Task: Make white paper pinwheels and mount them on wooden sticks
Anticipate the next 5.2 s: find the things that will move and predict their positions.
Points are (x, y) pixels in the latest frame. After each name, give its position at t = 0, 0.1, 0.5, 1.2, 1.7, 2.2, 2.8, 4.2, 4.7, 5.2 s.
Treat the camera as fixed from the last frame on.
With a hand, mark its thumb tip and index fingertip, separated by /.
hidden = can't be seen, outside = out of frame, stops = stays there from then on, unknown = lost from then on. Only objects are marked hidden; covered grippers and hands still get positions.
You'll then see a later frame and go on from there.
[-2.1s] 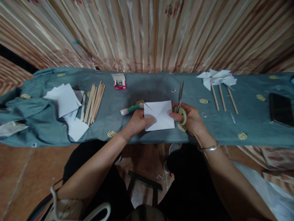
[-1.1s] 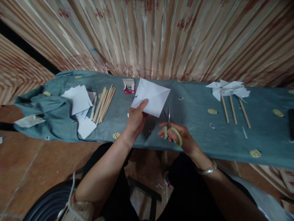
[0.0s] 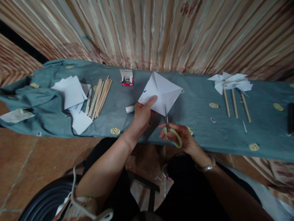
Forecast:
white paper square with diagonal cuts: (160, 94) (160, 94) (159, 94) (158, 94) (160, 96) (161, 97) (162, 99) (152, 92) (166, 110) (169, 108)
green-handled scissors: (168, 126) (167, 126) (167, 125) (166, 125) (166, 124) (167, 124) (167, 124) (173, 127) (194, 107) (190, 106)
left hand: (159, 94)/(156, 98) (159, 94)/(156, 98) (157, 96)/(156, 99) (156, 96)/(155, 97) (157, 98)/(156, 100) (158, 99)/(156, 100) (160, 101)/(157, 102) (151, 94)/(149, 94) (164, 109)/(163, 109) (165, 102)/(167, 108)
right hand: (165, 133)/(159, 129) (164, 133)/(159, 129) (164, 134)/(159, 129) (162, 135)/(159, 130) (162, 134)/(160, 129) (163, 134)/(160, 129) (162, 133)/(161, 129) (170, 134)/(166, 132) (184, 113)/(182, 108) (176, 113)/(180, 109)

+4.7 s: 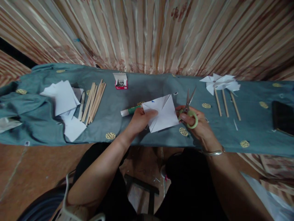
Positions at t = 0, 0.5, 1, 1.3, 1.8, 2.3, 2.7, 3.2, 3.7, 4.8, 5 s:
white paper square with diagonal cuts: (161, 113) (164, 111) (160, 105) (151, 95) (153, 97) (154, 98) (154, 98) (153, 97) (155, 99) stops
green-handled scissors: (187, 109) (184, 108) (180, 108) (167, 124) (165, 125) stops
left hand: (159, 112)/(158, 112) (160, 106)/(162, 111) (161, 112)/(160, 111) (153, 104)/(150, 106) (155, 106)/(153, 109) (156, 106)/(153, 110) (156, 106)/(152, 110) (154, 106)/(152, 110) (156, 108)/(154, 111) stops
right hand: (178, 115)/(177, 111) (171, 116)/(175, 111) (168, 112)/(171, 110) (165, 128)/(160, 126) (162, 131)/(158, 131) (162, 131)/(159, 132) (161, 132)/(158, 131) (160, 133)/(159, 131) stops

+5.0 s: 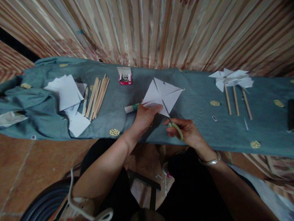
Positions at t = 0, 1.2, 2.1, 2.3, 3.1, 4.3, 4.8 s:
white paper square with diagonal cuts: (162, 97) (167, 111) (164, 113) stops
green-handled scissors: (170, 121) (193, 115) (193, 117) (195, 115) stops
green and white glue stick: (136, 107) (136, 107) (139, 106) (138, 106) (181, 109) (171, 106) (170, 107)
white glue stick cap: (128, 109) (128, 109) (128, 109) (128, 109) (145, 116) (143, 108) (143, 108)
left hand: (163, 105)/(160, 108) (166, 120)/(165, 116) (131, 113)/(131, 103) (130, 112)/(132, 106) (148, 119)/(149, 112) (165, 117)/(164, 111) (165, 118)/(165, 111)
right hand: (164, 131)/(165, 127) (197, 124)/(198, 119) (194, 118)/(199, 116) (192, 110)/(196, 106) (181, 103)/(179, 110) (184, 102)/(171, 105) (183, 102)/(170, 105)

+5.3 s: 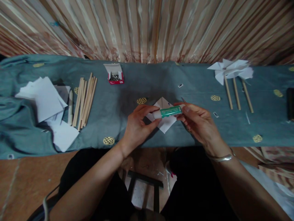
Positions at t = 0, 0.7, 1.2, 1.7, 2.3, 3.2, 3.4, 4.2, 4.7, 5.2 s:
green and white glue stick: (170, 112) (166, 114) (169, 113) (181, 106) (173, 105) (168, 103) (167, 103) (170, 109) (172, 109) (173, 106)
left hand: (161, 120)/(161, 111) (162, 121)/(159, 112) (164, 120)/(162, 112) (164, 132)/(165, 121) (165, 137)/(165, 125) stops
right hand: (182, 108)/(177, 105) (178, 112)/(176, 108) (178, 113)/(173, 108) (178, 106)/(178, 108) (166, 109)/(171, 110) (161, 108)/(167, 108) (159, 109)/(166, 110) (163, 116)/(167, 115) (165, 116)/(170, 113) (166, 112)/(171, 111)

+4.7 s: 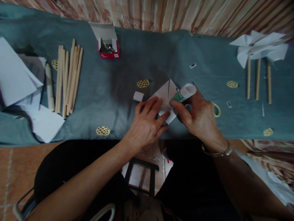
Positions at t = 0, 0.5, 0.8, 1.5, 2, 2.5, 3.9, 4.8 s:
green and white glue stick: (181, 95) (183, 90) (182, 88) (177, 93) (205, 88) (191, 94) (166, 104) (136, 93)
white glue stick cap: (138, 96) (138, 96) (138, 96) (138, 96) (138, 96) (139, 97) (148, 109) (122, 99)
left hand: (167, 127)/(169, 114) (167, 127)/(169, 114) (167, 127)/(168, 114) (167, 126)/(169, 114) (165, 125)/(168, 111) (142, 103)/(147, 93) (155, 113)/(155, 104) (167, 120)/(168, 116)
right hand: (172, 103)/(177, 100) (173, 98)/(179, 97) (171, 96)/(177, 96) (167, 102)/(174, 99) (211, 83)/(201, 92) (198, 90)/(189, 92) (168, 108)/(165, 104) (175, 123)/(173, 109)

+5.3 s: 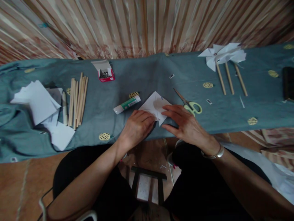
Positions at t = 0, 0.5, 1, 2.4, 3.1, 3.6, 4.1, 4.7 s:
white paper square with diagonal cuts: (157, 107) (158, 118) (159, 118) (159, 118) (159, 117) (159, 118) stops
left hand: (154, 122)/(155, 121) (152, 134)/(156, 132) (155, 137)/(161, 130) (156, 139)/(165, 124) (155, 139)/(165, 123) (161, 141)/(166, 123) (161, 135)/(164, 121) (152, 129)/(158, 121)
right hand: (163, 126)/(160, 116) (164, 138)/(158, 134) (163, 129)/(160, 130) (164, 129)/(163, 131) (165, 129)/(163, 132) (175, 117)/(170, 113) (168, 111)/(165, 101) (170, 115)/(170, 108)

